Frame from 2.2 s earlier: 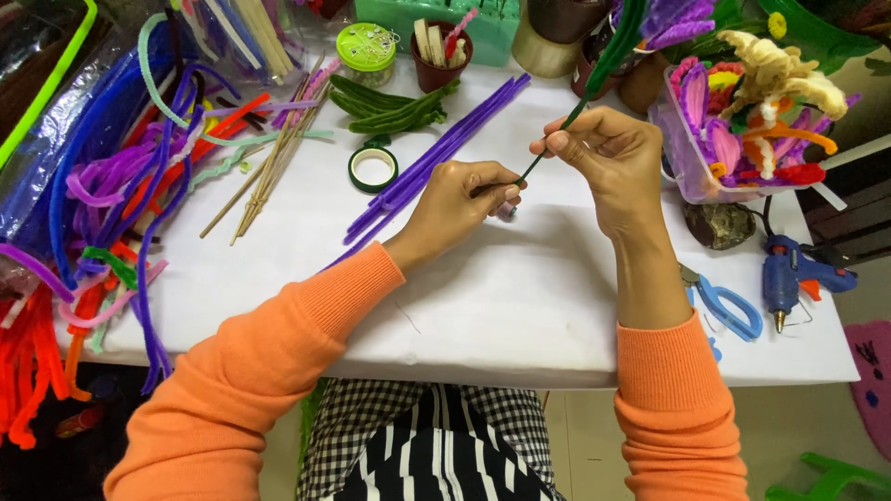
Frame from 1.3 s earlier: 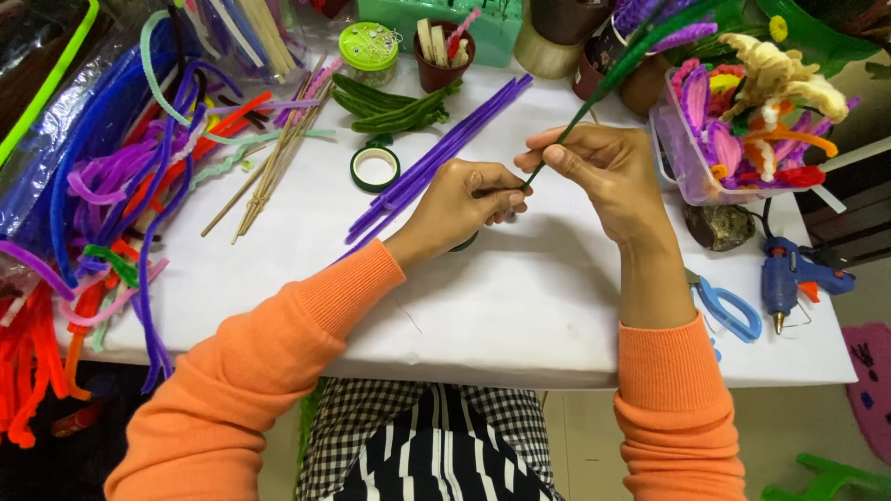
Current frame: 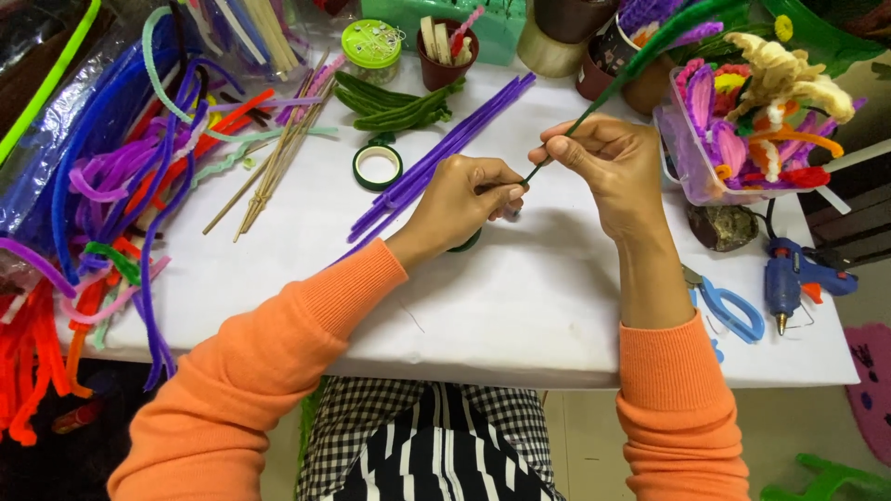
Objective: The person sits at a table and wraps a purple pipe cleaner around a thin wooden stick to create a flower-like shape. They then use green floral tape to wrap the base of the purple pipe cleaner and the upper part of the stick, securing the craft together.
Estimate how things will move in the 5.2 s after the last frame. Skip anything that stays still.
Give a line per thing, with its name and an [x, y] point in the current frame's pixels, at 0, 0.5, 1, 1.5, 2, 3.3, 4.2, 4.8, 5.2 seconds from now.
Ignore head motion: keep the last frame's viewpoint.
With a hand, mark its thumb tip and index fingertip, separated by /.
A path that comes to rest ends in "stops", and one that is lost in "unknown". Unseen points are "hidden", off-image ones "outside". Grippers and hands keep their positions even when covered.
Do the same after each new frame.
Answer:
purple pipe cleaner flower with green stem and leaf: [618, 84] [601, 77] [594, 76] [581, 71] [578, 64] [575, 73] [570, 72] [566, 75] [524, 62]
left hand: [518, 193]/[526, 190] [521, 199]/[528, 193] [515, 199]/[521, 188] [521, 198]/[528, 191] [519, 201]/[522, 190] [514, 199]/[516, 193] [510, 199]/[512, 194] [503, 198]/[504, 195] [493, 196]/[496, 193]
right hand: [545, 140]/[545, 132] [536, 156]/[529, 146] [530, 150]/[531, 144] [531, 148]/[525, 141] [524, 154]/[526, 148] [517, 165]/[516, 155] [515, 171]/[514, 166] [506, 179]/[507, 167] [497, 176]/[504, 170]

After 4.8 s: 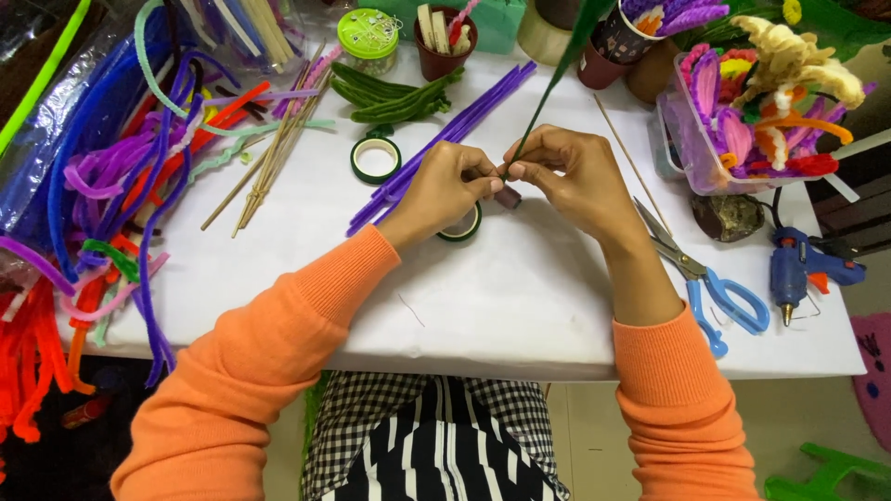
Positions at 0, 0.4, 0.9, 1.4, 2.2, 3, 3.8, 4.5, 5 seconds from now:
purple pipe cleaner flower with green stem and leaf: [567, 61] [523, 49] [510, 45] [604, 66] [326, 152] [382, 94] [658, 16] [645, 42] [671, 44]
roll of green floral tape: [459, 223] [459, 225] [457, 221] [463, 209] [434, 208] [473, 222] stops
left hand: [503, 189]/[504, 186] [493, 187]/[496, 184] [490, 180]/[493, 176] [487, 160]/[489, 161] [467, 182]/[471, 187] [488, 203]/[491, 210] [498, 163]/[517, 131] [514, 162]/[519, 160] [531, 182]/[531, 183]
right hand: [506, 169]/[506, 158] [496, 167]/[503, 160] [498, 174]/[497, 163] [492, 157]/[499, 151] [483, 180]/[475, 182] [507, 168]/[512, 154] [535, 144]/[539, 134] [525, 150]/[528, 146] [653, 76]/[626, 48]

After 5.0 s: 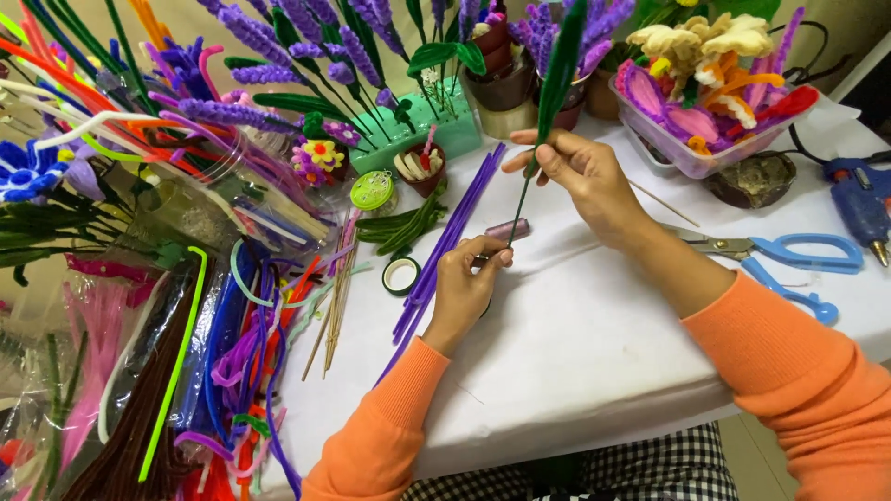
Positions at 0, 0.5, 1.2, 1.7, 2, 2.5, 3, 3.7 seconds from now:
purple pipe cleaner flower with green stem and leaf: [548, 111] [546, 116] [527, 126] [490, 142] [485, 143] [486, 142] [513, 124] [556, 122]
left hand: [510, 250]/[510, 250] [515, 256]/[514, 258] [521, 257]/[518, 252] [465, 142]/[458, 125] [477, 133]/[483, 119] [478, 133]/[489, 118] [519, 148]/[524, 139] [545, 170]/[535, 138]
right hand: [535, 146]/[511, 134] [529, 161]/[516, 163] [523, 174]/[501, 163] [506, 199]/[488, 193] [502, 208]/[483, 208] [504, 209]/[487, 212] [516, 187]/[509, 184] [567, 138]/[565, 113]

